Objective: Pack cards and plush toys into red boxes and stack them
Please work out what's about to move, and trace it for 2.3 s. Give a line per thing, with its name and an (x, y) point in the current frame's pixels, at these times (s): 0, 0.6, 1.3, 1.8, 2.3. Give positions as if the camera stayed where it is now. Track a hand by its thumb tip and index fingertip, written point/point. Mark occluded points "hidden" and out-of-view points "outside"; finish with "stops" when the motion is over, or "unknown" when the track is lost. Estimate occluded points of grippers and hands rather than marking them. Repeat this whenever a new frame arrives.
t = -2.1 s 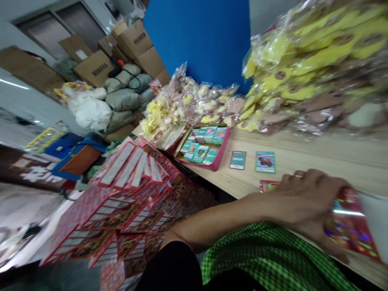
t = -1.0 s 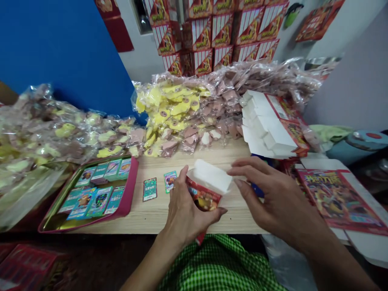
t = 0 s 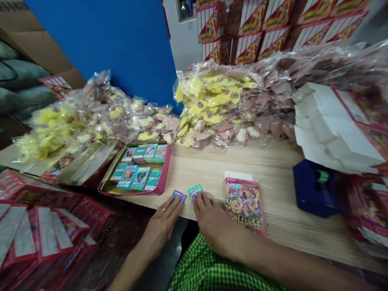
red printed toy box: (244, 205) (244, 205) (244, 205) (244, 205) (248, 217)
dark-bordered trading card: (179, 197) (150, 192) (154, 186) (232, 158) (253, 167)
green-bordered trading card: (196, 192) (189, 168) (183, 178) (180, 177) (180, 177)
left hand: (175, 217)/(187, 201) (149, 196)/(150, 190) (149, 189)/(146, 187) (222, 171)/(209, 159) (240, 195)/(233, 183)
right hand: (199, 217)/(191, 198) (187, 175)/(186, 177) (187, 188)/(183, 186) (241, 156)/(233, 154) (252, 163)/(246, 156)

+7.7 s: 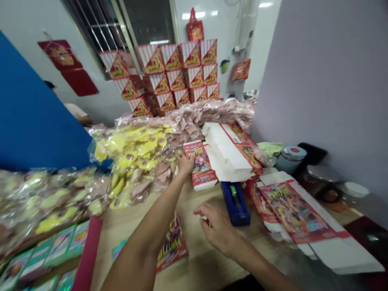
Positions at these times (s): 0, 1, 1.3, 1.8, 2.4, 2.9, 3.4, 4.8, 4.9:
red printed toy box: (172, 241) (168, 262) (164, 250) (165, 247) (165, 249) (168, 246) (188, 237) (187, 235) (185, 241)
right hand: (204, 219)/(193, 213) (192, 264)/(183, 247) (190, 268)/(177, 253) (187, 242)/(174, 228) (181, 244)/(177, 244) (193, 248)/(182, 253) (239, 211)/(240, 212) (185, 246)/(187, 211) (187, 246)/(190, 211)

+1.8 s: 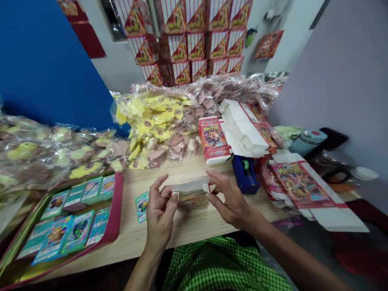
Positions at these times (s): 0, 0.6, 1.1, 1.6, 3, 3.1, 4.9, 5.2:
red printed toy box: (191, 195) (192, 195) (193, 195) (210, 190) (210, 189) (207, 193) hidden hidden
left hand: (176, 192)/(174, 182) (185, 196)/(182, 184) (186, 205)/(194, 198) (204, 194)/(210, 186) (207, 199)/(213, 190) (211, 195)/(212, 189) unknown
right hand: (211, 193)/(204, 179) (208, 191)/(204, 191) (216, 197)/(206, 199) (251, 180)/(252, 181) (211, 194)/(208, 172) (211, 195)/(211, 172) unknown

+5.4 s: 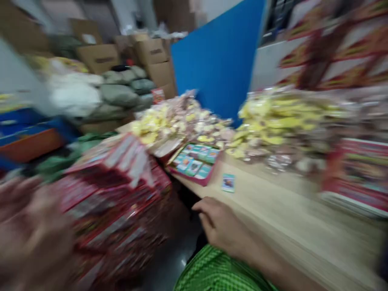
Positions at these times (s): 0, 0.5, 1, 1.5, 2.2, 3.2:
red and white display carton: outside outside outside outside outside (298, 201)
right hand: (201, 216)/(190, 211) outside/(359, 214) outside outside outside (351, 202)/(331, 185)

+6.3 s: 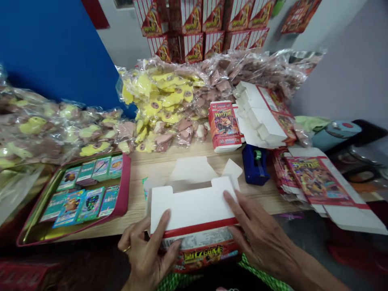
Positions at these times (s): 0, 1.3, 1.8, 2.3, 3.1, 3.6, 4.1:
red and white display carton: (194, 217) (199, 218) (204, 236) (205, 253) (199, 180) (193, 171) (187, 164)
left hand: (171, 236)/(166, 217) (181, 191)/(181, 182) (186, 214)/(185, 204) (186, 218)/(189, 208) (140, 168)/(150, 164) (160, 131)/(172, 140) (183, 195)/(188, 191)
right hand: (235, 225)/(229, 198) (208, 181)/(199, 171) (216, 215)/(199, 203) (225, 195)/(209, 175) (237, 183)/(232, 164) (214, 170)/(212, 152) (237, 182)/(225, 169)

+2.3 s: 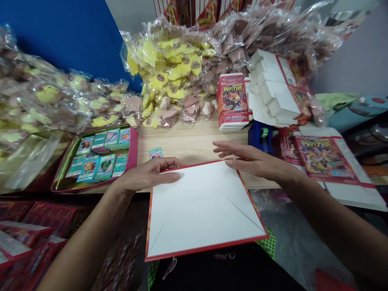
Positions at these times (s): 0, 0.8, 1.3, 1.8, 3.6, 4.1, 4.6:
red and white display carton: (201, 209) (201, 151) (196, 144) (191, 138) (184, 136) stops
bunch of packed red boxes: hidden hidden hidden hidden hidden (199, 133) (208, 135)
left hand: (186, 176)/(189, 172) (145, 133)/(155, 132) (165, 98)/(176, 111) (185, 166)/(190, 163) unknown
right hand: (224, 161)/(211, 145) (238, 155)/(236, 138) (217, 144)/(216, 127) (239, 155)/(228, 142) unknown

